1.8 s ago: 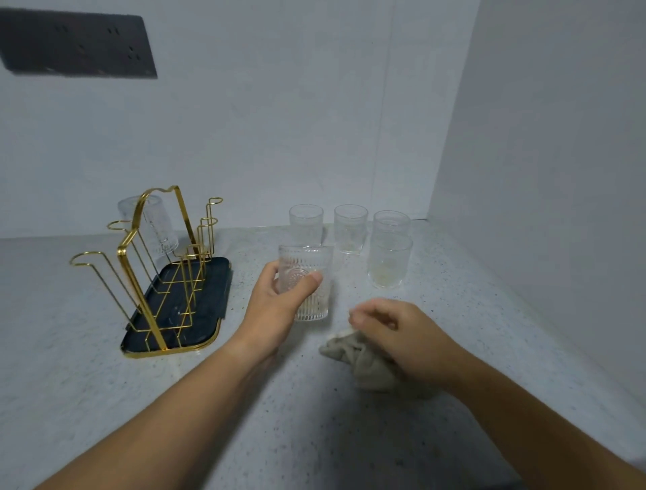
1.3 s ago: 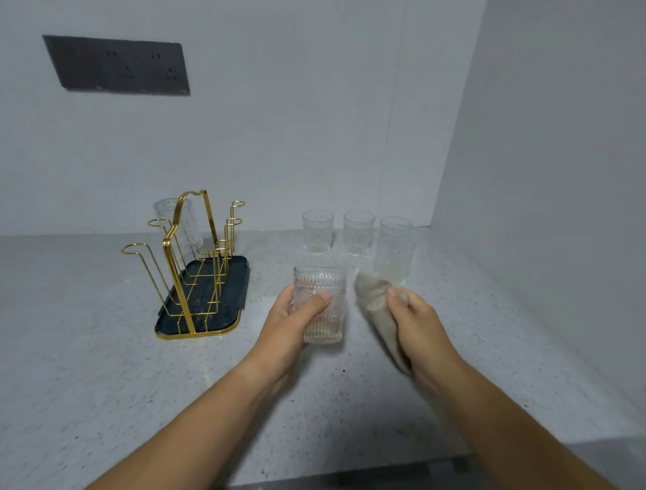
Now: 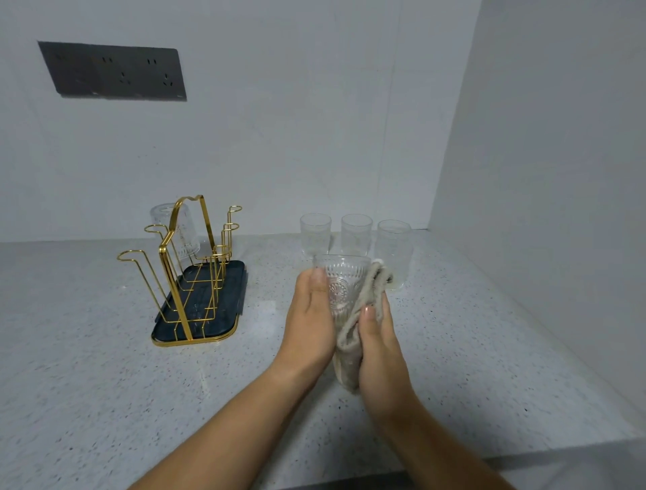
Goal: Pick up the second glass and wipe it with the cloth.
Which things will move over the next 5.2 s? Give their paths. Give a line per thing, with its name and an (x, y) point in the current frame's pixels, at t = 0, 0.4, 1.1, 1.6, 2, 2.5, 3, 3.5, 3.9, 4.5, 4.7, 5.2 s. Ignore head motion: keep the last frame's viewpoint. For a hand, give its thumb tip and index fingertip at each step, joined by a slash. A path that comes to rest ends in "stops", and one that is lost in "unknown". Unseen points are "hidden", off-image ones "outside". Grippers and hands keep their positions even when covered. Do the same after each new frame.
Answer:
embossed clear glass: (341, 291) (353, 298) (345, 295) (359, 286) (351, 287) (344, 274) (340, 274) (352, 283) (344, 287) (353, 284) (349, 281) (348, 309)
grey and yellow cloth: (360, 321) (376, 270) (364, 330) (384, 271) (378, 288) (365, 301) (361, 294) (374, 302) (366, 302) (374, 301) (376, 284) (405, 277)
left hand: (323, 268)/(340, 282) (368, 278)/(369, 273) (338, 264)/(337, 281) (370, 269)/(374, 263) (355, 270)/(372, 271) (353, 253)/(354, 261) (350, 258)/(365, 267) (356, 262)/(362, 259) (357, 261)/(358, 274) (333, 253)/(361, 266) (368, 266)/(372, 264) (339, 290)/(352, 292)
right hand: (364, 308)/(364, 277) (389, 256)/(356, 252) (368, 297)/(362, 275) (392, 251)/(366, 245) (384, 266)/(367, 246) (365, 300)/(376, 262) (352, 293)/(370, 251) (377, 285)/(385, 256) (361, 302)/(376, 263) (369, 301)/(384, 264) (371, 283)/(377, 248) (423, 243)/(413, 243)

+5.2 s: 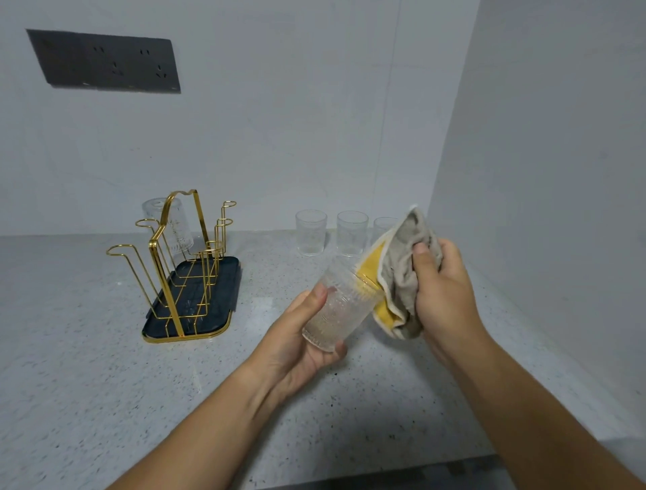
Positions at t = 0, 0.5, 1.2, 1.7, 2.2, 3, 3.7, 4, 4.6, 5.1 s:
embossed clear glass: (341, 306) (328, 308) (333, 317) (332, 309) (324, 309) (334, 316) (337, 317) (337, 323) (331, 332) (332, 346)
grey and yellow cloth: (400, 275) (346, 272) (354, 307) (343, 308) (331, 309) (350, 327) (348, 320) (343, 311) (335, 320) (337, 335)
left hand: (332, 287)/(346, 289) (322, 280)/(350, 286) (331, 288)/(352, 298) (321, 263)/(334, 284) (306, 275)/(317, 288) (315, 277)/(321, 299) (313, 275)/(317, 298) (329, 288)/(341, 313) (329, 288)/(338, 313) (333, 301)/(333, 329)
right hand: (418, 240)/(408, 240) (363, 306)/(339, 285) (336, 362)/(308, 324) (332, 358)/(306, 327) (315, 355)/(310, 337) (319, 304)/(321, 352) (321, 308)/(323, 344) (316, 362)/(303, 356) (309, 398)/(296, 352) (316, 430)/(289, 359)

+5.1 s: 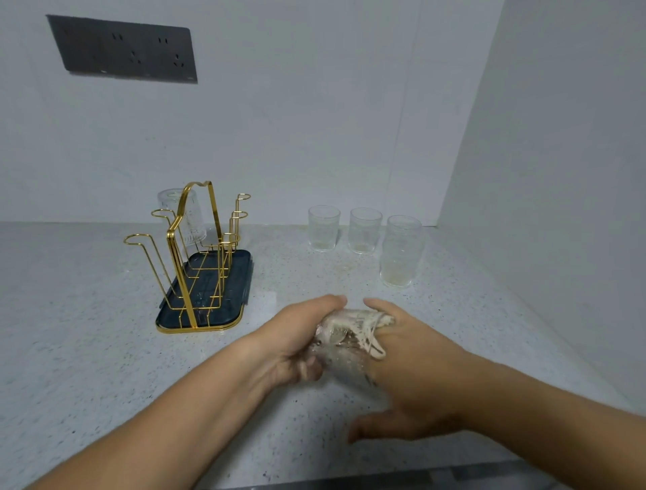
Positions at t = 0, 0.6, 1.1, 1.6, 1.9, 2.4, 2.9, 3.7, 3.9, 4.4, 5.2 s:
embossed clear glass: (349, 343) (349, 335) (346, 333) (331, 312) (331, 308) (336, 306) (342, 307) (344, 309) (360, 300) (351, 320) (342, 300)
grey and yellow cloth: (356, 333) (357, 324) (358, 330) (388, 325) (391, 324) (381, 334) (372, 319) (385, 311) (398, 336) (391, 319) (403, 279)
left hand: (350, 298)/(350, 327) (347, 290)/(349, 315) (341, 293)/(345, 310) (317, 274)/(320, 289) (316, 270)/(313, 288) (329, 274)/(318, 280) (319, 268)/(329, 286) (336, 266)/(367, 299) (360, 271)/(346, 270) (354, 276)/(380, 319) (371, 305)/(374, 286)
right hand: (335, 428)/(307, 355) (339, 429)/(330, 355) (342, 382)/(324, 346) (410, 278)/(355, 292) (395, 288)/(363, 284) (364, 299)/(352, 298) (349, 310)/(342, 321) (358, 335)/(363, 336) (394, 284)/(370, 314) (368, 342)/(371, 342) (435, 246)/(394, 242)

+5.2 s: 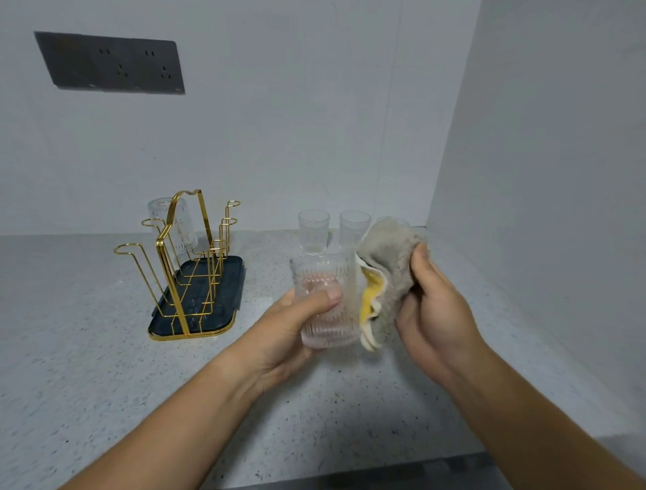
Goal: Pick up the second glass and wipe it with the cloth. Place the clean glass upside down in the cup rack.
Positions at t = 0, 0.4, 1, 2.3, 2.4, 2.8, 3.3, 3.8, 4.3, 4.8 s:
embossed clear glass: (326, 300) (321, 253) (326, 253) (336, 274) (320, 275) (324, 303) (310, 277) (313, 232) (290, 171) (242, 175)
grey and yellow cloth: (384, 278) (359, 288) (358, 309) (368, 321) (363, 331) (373, 310) (359, 374) stops
left hand: (353, 304)/(358, 286) (353, 259)/(331, 233) (360, 264)/(333, 234) (369, 298)/(340, 261) (357, 293)/(326, 262) (351, 307)/(341, 287) (333, 281)/(322, 258) (328, 247)/(312, 225) (251, 90)/(261, 125) (221, 115)/(225, 153)
right hand: (414, 245)/(378, 243) (374, 251)/(327, 248) (388, 260)/(334, 258) (389, 273)/(344, 277) (387, 279)/(345, 291) (367, 327)/(364, 326) (341, 282)/(316, 288) (342, 231)/(308, 233) (296, 156)/(305, 152) (230, 178)/(256, 146)

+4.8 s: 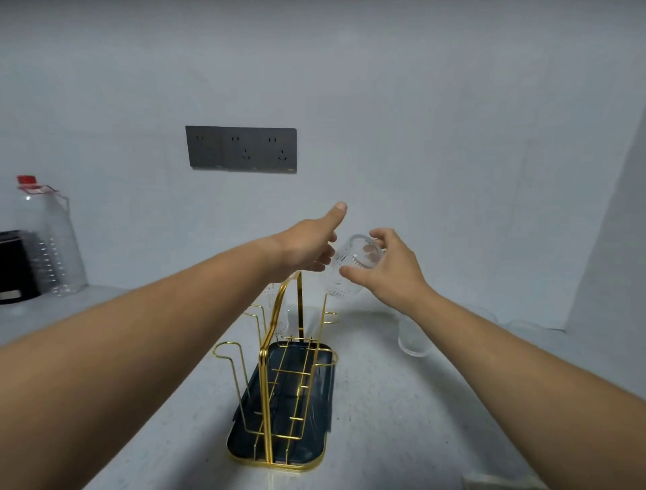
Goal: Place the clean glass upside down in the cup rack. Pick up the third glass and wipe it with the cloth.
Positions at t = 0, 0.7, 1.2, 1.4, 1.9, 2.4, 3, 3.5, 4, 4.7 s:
embossed clear glass: (352, 265) (331, 298) (332, 307) stops
grey and yellow cloth: (495, 483) (495, 483) (495, 483) (495, 483) (495, 483) (495, 483) outside outside outside (553, 464)
embossed clear glass: (569, 420) (569, 420) (569, 420) (569, 420) (569, 420) (569, 420) (569, 420) (560, 403) (563, 407) outside
left hand: (345, 205)/(335, 238) (319, 222)/(305, 256) (325, 236)/(308, 266) (327, 239)/(310, 268) (343, 234)/(324, 253) (479, 285)/(457, 297) (521, 428)/(497, 442) (570, 422)/(514, 371) (574, 410)/(539, 377) (544, 468)/(527, 435)
right hand: (340, 269)/(369, 231) (318, 307)/(337, 259) (319, 309)/(337, 265) (320, 311)/(336, 269) (332, 310)/(353, 264) (476, 419)/(468, 405) outside outside outside (558, 438)/(504, 404)

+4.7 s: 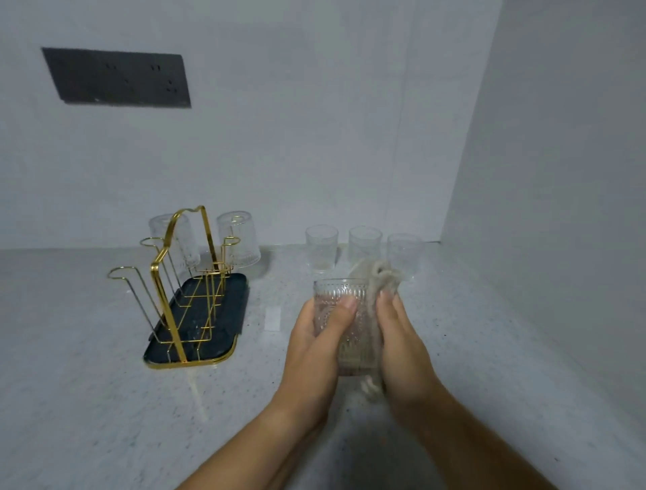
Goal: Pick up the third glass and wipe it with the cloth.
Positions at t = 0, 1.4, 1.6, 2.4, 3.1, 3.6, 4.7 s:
grey and yellow cloth: (378, 308) (364, 338) (355, 330) (358, 302) (363, 315) (361, 321) (386, 294)
embossed clear glass: (343, 325) (334, 321) (318, 327) (316, 306) (328, 304) (328, 284) (350, 318)
left hand: (354, 301)/(360, 292) (303, 274)/(337, 277) (329, 286)/(333, 285) (329, 276)/(335, 279) (342, 267)/(346, 273) (304, 254)/(353, 262) (334, 292)/(367, 300)
right hand: (375, 287)/(349, 276) (364, 315)/(351, 285) (353, 319)/(348, 280) (357, 296)/(337, 266) (363, 312)/(354, 267) (360, 309)/(354, 263) (383, 292)/(372, 263)

